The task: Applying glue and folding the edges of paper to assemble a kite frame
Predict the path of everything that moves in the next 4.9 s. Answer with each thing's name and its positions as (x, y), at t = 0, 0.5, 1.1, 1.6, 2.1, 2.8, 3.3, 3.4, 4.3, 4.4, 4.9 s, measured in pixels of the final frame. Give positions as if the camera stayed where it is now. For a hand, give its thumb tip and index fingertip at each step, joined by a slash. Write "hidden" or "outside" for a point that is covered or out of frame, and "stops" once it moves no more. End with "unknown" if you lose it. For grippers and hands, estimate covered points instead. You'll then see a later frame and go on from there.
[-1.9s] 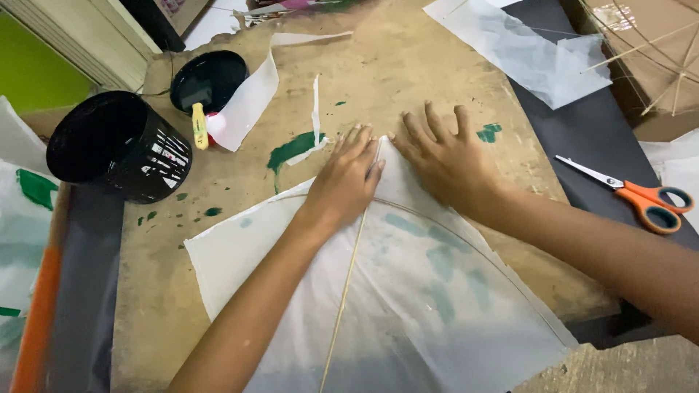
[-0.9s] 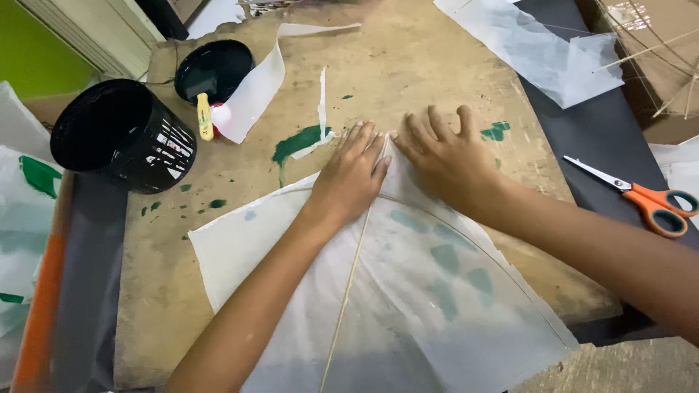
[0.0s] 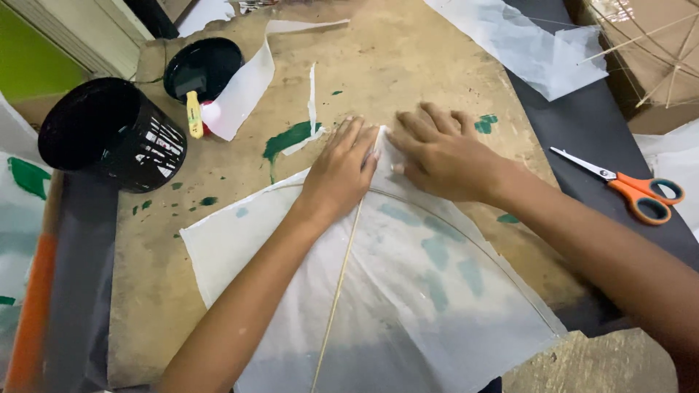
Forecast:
right hand: (400, 170)/(390, 138) (424, 223)/(413, 167) (418, 151)/(402, 128) (417, 171)/(413, 162) (414, 171)/(397, 148) (400, 189)/(393, 151) (411, 177)/(406, 135) (399, 175)/(397, 131) (406, 213)/(405, 156) (415, 222)/(413, 162) (448, 192)/(431, 145)

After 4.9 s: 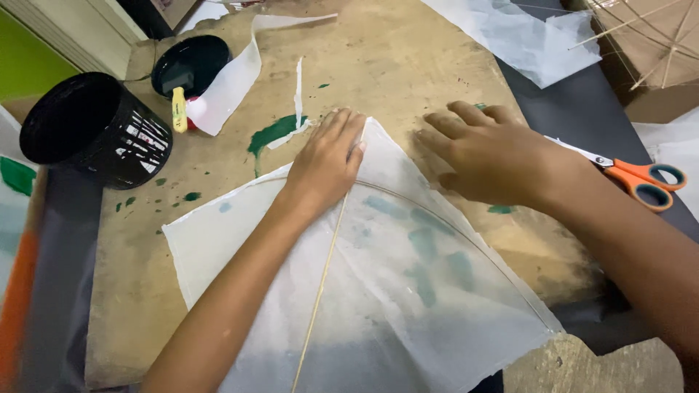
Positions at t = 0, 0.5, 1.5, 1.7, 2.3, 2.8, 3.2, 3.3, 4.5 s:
white paper kite with bamboo frame: (342, 283) (341, 282) (341, 284) (341, 285) (340, 284) (352, 265) (361, 255) (360, 255) (355, 254)
left hand: (359, 144)/(364, 119) (362, 143)/(364, 122) (359, 144)/(362, 118) (363, 140)/(363, 109) (368, 139)/(365, 113) (371, 174)/(370, 129) (375, 152)/(375, 118) (382, 145)/(380, 122) (409, 159)/(397, 125)
right hand: (437, 183)/(418, 134) (381, 169)/(382, 124) (406, 158)/(393, 108) (416, 183)/(395, 135) (424, 170)/(406, 128) (427, 161)/(413, 124) (421, 156)/(412, 126) (418, 154)/(410, 127) (448, 157)/(437, 130)

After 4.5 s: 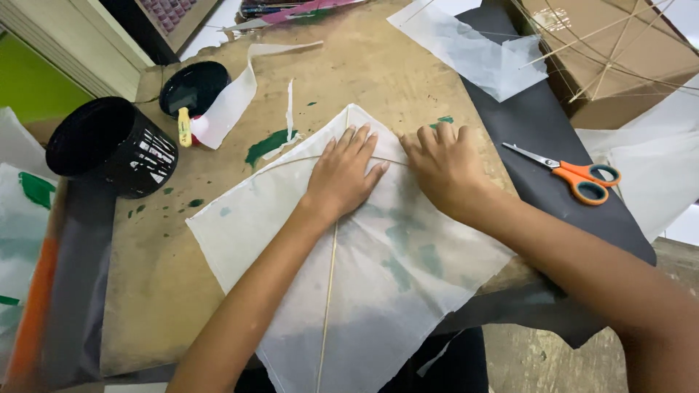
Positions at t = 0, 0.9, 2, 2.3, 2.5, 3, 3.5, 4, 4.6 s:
white paper kite with bamboo frame: (341, 251) (348, 243) (370, 232) (361, 242) (349, 248) (331, 253) (336, 239) stops
white glue bottle with red label: hidden hidden hidden (120, 296) (120, 296) (120, 296) (120, 296) (120, 296) (146, 283)
left hand: (386, 165)/(375, 137) (403, 155)/(392, 131) (442, 153)/(429, 130) (418, 159)/(407, 133) (396, 161)/(387, 136) (369, 162)/(358, 138) (310, 167)/(302, 143) (141, 242)/(132, 221) (64, 285)/(71, 259)
right hand: (422, 163)/(410, 140) (441, 156)/(418, 142) (473, 158)/(465, 146) (448, 168)/(433, 152) (429, 163)/(415, 149) (397, 161)/(384, 149) (338, 160)/(326, 146) (181, 237)/(148, 227) (102, 325)/(53, 252)

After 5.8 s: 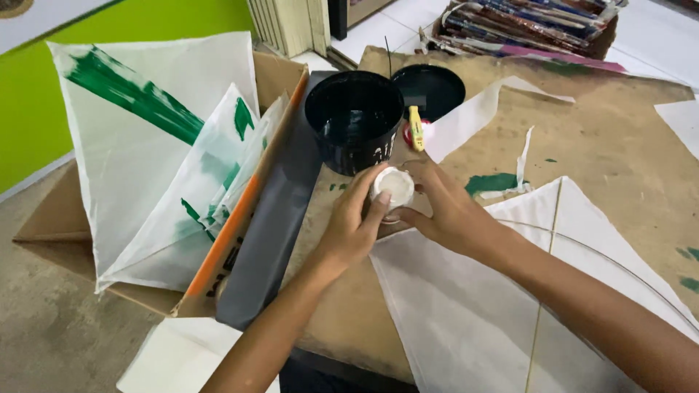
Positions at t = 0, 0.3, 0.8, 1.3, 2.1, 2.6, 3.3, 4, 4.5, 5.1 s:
white glue bottle with red label: (392, 192) (400, 204) (418, 204) (418, 213) (423, 222) (419, 214) (420, 214) (417, 215) (398, 198) (388, 193)
left hand: (387, 193)/(388, 165) (393, 203)/(401, 173) (417, 192)/(439, 174) (429, 201)/(438, 194) (436, 209)/(446, 202) (433, 191)/(443, 190) (429, 192)/(440, 193) (420, 190)/(441, 195) (376, 192)/(419, 175) (434, 200)/(435, 168)
right hand: (396, 210)/(400, 169) (401, 220)/(407, 191) (431, 219)/(434, 192) (438, 232)/(431, 216) (458, 256)/(447, 237) (475, 235)/(444, 217) (488, 230)/(448, 213) (464, 243)/(446, 229) (448, 252)/(428, 212) (536, 277)/(498, 219)

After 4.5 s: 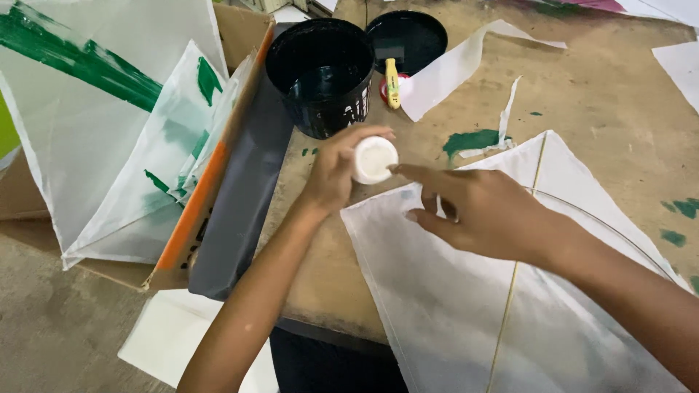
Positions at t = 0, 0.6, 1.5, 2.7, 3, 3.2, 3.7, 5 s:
white paper kite with bamboo frame: (522, 275) (522, 275) (490, 285) (481, 282) stops
white glue bottle with red label: (374, 162) (354, 155) (343, 151) stops
left hand: (337, 153)/(388, 134) (387, 156)/(395, 122) (630, 216)/(650, 214) (556, 188)/(563, 163) (553, 188)/(556, 155) (556, 187)/(553, 151) (556, 184)/(552, 147) (558, 183)/(558, 153)
right hand: (416, 213)/(396, 173) (502, 234)/(465, 175) (693, 285)/(685, 248) (601, 226)/(600, 180) (591, 227)/(590, 180) (592, 226)/(588, 182) (615, 254)/(614, 213) (662, 314)/(666, 249)

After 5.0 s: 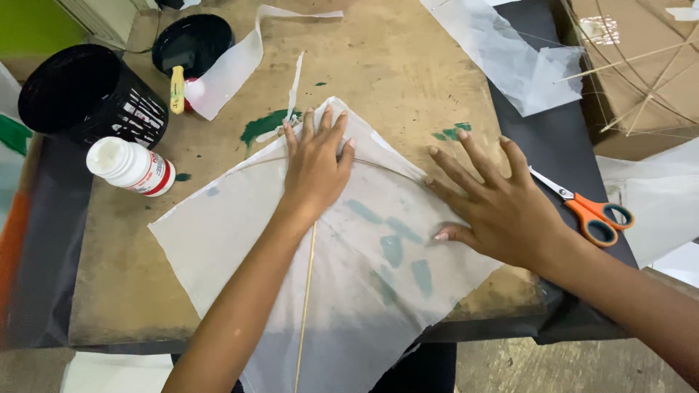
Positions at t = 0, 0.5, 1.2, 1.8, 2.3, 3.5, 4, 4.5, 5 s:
left hand: (350, 142)/(346, 115) (371, 150)/(345, 111) (367, 149)/(342, 109) (415, 191)/(413, 162) (423, 214)/(425, 185) (428, 215)/(418, 178) (441, 224)/(436, 187) (438, 221)/(433, 190) (436, 202)/(434, 163)
right hand: (431, 236)/(423, 178) (415, 218)/(406, 160) (459, 257)/(456, 196) (465, 245)/(459, 203) (452, 256)/(448, 208) (475, 280)/(472, 210) (470, 267)/(467, 208) (507, 293)/(490, 232) (519, 265)/(510, 230)

